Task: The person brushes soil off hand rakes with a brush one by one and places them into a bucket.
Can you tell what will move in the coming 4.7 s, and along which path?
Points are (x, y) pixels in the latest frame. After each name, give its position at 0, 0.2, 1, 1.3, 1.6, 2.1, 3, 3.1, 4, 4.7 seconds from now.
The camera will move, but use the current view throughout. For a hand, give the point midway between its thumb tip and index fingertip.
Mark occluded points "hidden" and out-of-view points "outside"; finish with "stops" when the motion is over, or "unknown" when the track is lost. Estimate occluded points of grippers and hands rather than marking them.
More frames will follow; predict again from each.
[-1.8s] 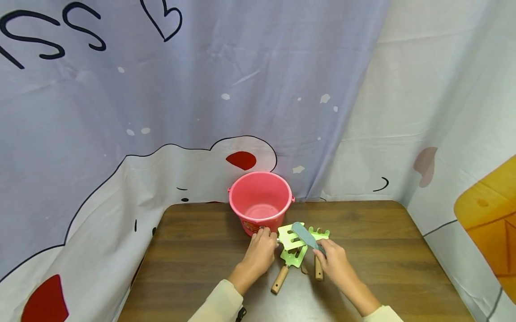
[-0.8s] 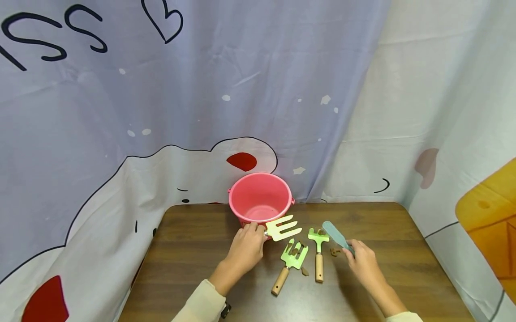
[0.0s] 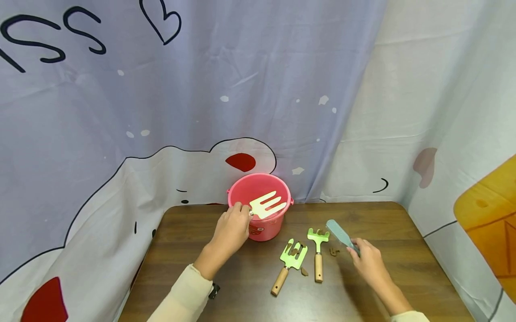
left hand: (250, 214) (247, 210) (244, 208) (247, 208) (249, 204) (252, 200) (257, 204) (257, 204) (259, 193) (256, 202)

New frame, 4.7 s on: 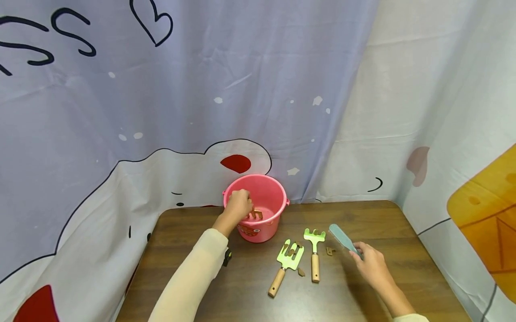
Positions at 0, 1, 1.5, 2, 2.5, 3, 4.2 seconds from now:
left hand: (252, 203) (251, 215) (250, 198) (249, 205) (259, 230) (268, 254) (279, 277)

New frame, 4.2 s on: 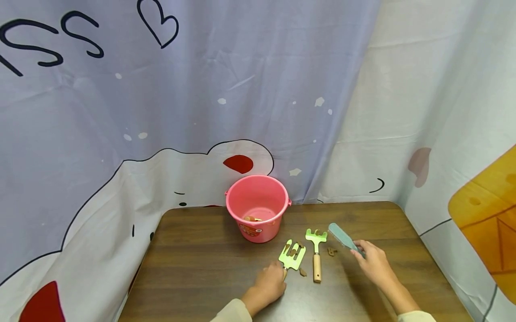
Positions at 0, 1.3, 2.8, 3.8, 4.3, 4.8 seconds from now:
light blue brush: (345, 240) (345, 242) (332, 244) (322, 240) (308, 241) (303, 242)
green hand fork with wooden handle: (286, 266) (276, 260) (277, 244) (282, 241) stops
left hand: (281, 277) (265, 262) (266, 247) (275, 242) stops
right hand: (350, 246) (350, 250) (337, 249) (327, 246) (314, 248) (309, 248)

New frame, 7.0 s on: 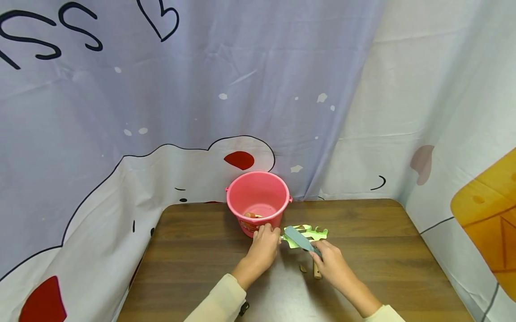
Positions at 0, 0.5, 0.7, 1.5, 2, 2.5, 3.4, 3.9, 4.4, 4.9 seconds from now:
light blue brush: (302, 241) (310, 238) (315, 238) (316, 232) (301, 235) (310, 233) (325, 230) (302, 240) (317, 236) (331, 234)
right hand: (309, 247) (316, 245) (322, 245) (322, 238) (309, 242) (317, 241) (330, 238) (310, 247) (323, 244) (338, 242)

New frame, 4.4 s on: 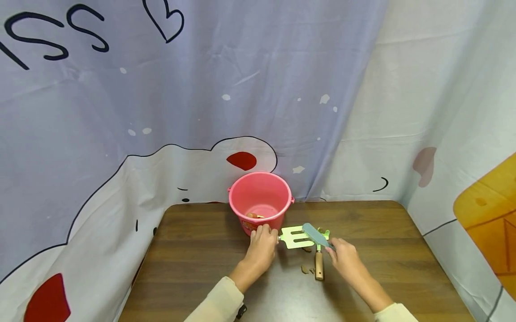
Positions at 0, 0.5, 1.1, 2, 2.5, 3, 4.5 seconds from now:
light blue brush: (318, 237) (333, 235) (332, 235) (329, 238) (327, 238) (326, 239) (303, 239)
right hand: (325, 245) (339, 243) (339, 243) (335, 245) (332, 246) (331, 246) (311, 246)

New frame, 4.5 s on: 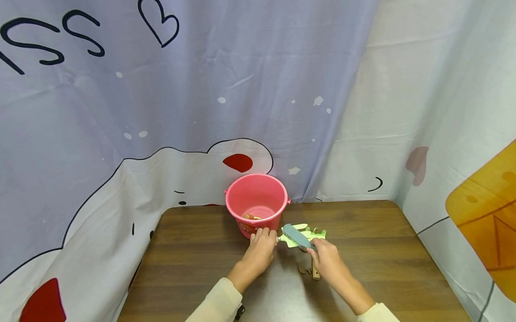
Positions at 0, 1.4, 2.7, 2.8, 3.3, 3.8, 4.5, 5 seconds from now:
light blue brush: (300, 239) (296, 240) (307, 239) (313, 236) (322, 231) (298, 240) (313, 236) (328, 233)
right hand: (307, 246) (303, 248) (315, 247) (321, 246) (328, 240) (306, 248) (320, 244) (334, 242)

